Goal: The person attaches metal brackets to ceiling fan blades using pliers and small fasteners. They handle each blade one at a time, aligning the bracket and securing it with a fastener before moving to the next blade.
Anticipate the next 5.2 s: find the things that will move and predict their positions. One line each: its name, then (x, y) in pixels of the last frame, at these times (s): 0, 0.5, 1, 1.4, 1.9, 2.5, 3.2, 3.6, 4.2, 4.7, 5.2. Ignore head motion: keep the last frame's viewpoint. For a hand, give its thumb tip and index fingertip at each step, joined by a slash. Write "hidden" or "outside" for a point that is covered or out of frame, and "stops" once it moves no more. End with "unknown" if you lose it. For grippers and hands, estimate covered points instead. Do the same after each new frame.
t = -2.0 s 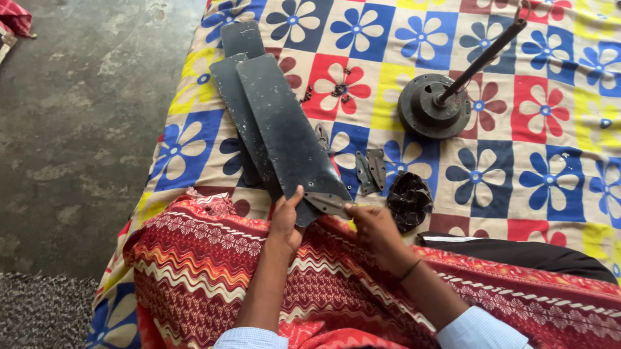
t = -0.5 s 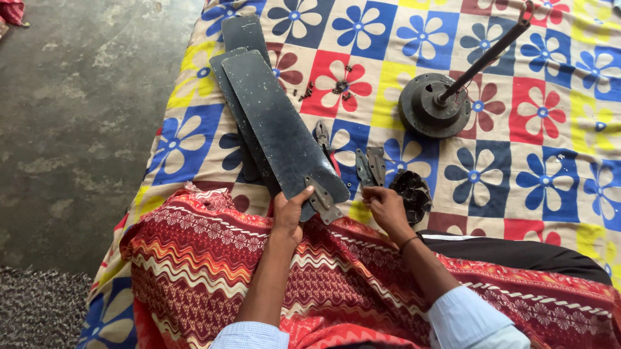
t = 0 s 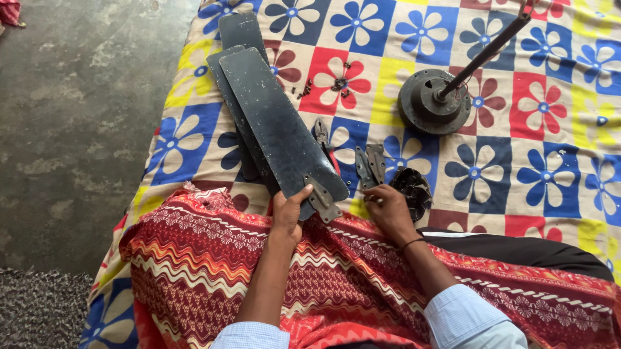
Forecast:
right hand: (366, 201)/(363, 196) (365, 203)/(364, 197) (364, 196)/(363, 188) (326, 177)/(325, 174) (307, 176)/(315, 177) (311, 177)/(311, 172) (313, 177)/(312, 173) (313, 178)/(311, 174) (358, 160)/(354, 154) (359, 188)/(357, 182) (347, 177)/(339, 179)

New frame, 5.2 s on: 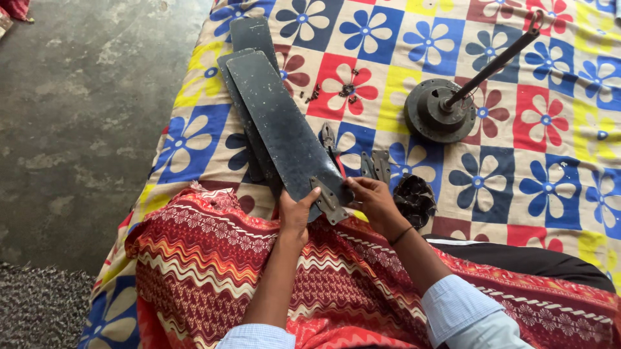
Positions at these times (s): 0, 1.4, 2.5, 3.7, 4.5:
dark metal ceiling fan blade: (282, 134) outside (455, 236) (413, 218) (408, 209)
gray metal blade bracket: (328, 202) outside (322, 195) (311, 189) (313, 183)
left hand: (318, 190)/(305, 177) (314, 48)/(314, 59) (351, 218)/(354, 212) (339, 209)/(327, 194) (339, 205)/(333, 191)
right hand: (352, 181)/(344, 183) (417, 99)/(411, 86) (362, 214)/(358, 203) (349, 209)/(347, 199) (354, 207)/(343, 196)

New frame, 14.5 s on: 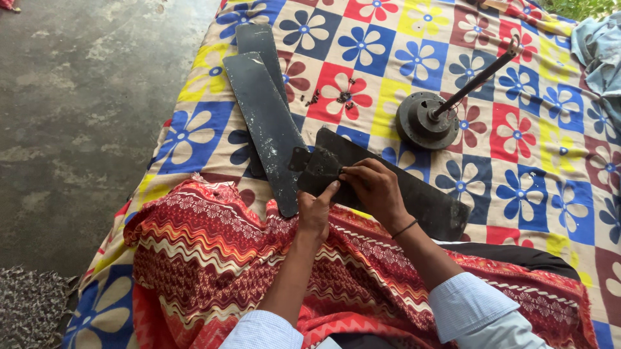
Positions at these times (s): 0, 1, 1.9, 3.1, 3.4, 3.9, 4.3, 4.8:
left hand: (337, 184)/(335, 178) (340, 186)/(335, 172) (340, 183)/(335, 174) (340, 184)/(337, 175) (341, 183)/(336, 176) (345, 185)/(338, 177) (338, 184)/(334, 195) (335, 183)/(333, 191)
right hand: (345, 177)/(346, 169) (346, 166)/(358, 182) (356, 183)/(357, 179) (351, 182)/(348, 170) (350, 178)/(350, 172) (348, 184)/(355, 182) (341, 171)/(352, 183) (333, 166)/(347, 179)

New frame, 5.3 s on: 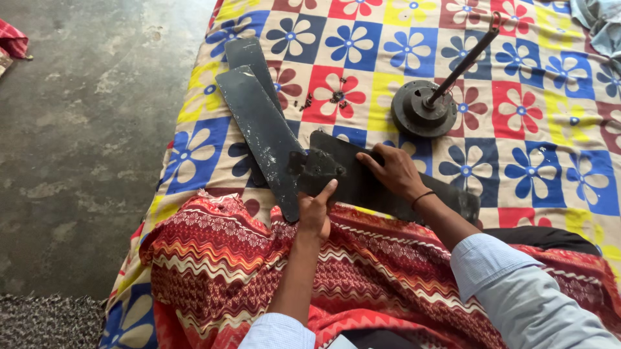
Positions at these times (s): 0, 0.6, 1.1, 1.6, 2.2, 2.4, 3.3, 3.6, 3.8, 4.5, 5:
dark metal ceiling fan blade: (388, 184) (414, 185) (407, 173) (472, 114) (354, 79) (296, 112) (276, 135) (271, 141) (267, 137) (298, 132) (289, 133)
gray metal blade bracket: (314, 164) (316, 171) (313, 162) (314, 170) (381, 192) (360, 196) (325, 204) (311, 206) (310, 205) (316, 211) (332, 196)
left hand: (334, 182)/(323, 167) (295, 164)/(310, 167) (318, 172)/(314, 166) (307, 179)/(307, 170) (351, 187)/(357, 215) (318, 175)/(334, 188) (296, 174)/(311, 170) (286, 176)/(315, 175) (284, 177)/(306, 175) (302, 176)/(315, 180) (310, 168)/(299, 172)
right hand: (359, 156)/(373, 155) (355, 160)/(377, 158) (356, 147)/(381, 144) (364, 193)/(360, 204) (382, 141)/(370, 153) (360, 153)/(358, 160) (330, 180)/(321, 173) (305, 180)/(299, 169) (313, 185)/(300, 171) (320, 183)/(319, 190) (342, 123)/(344, 122)

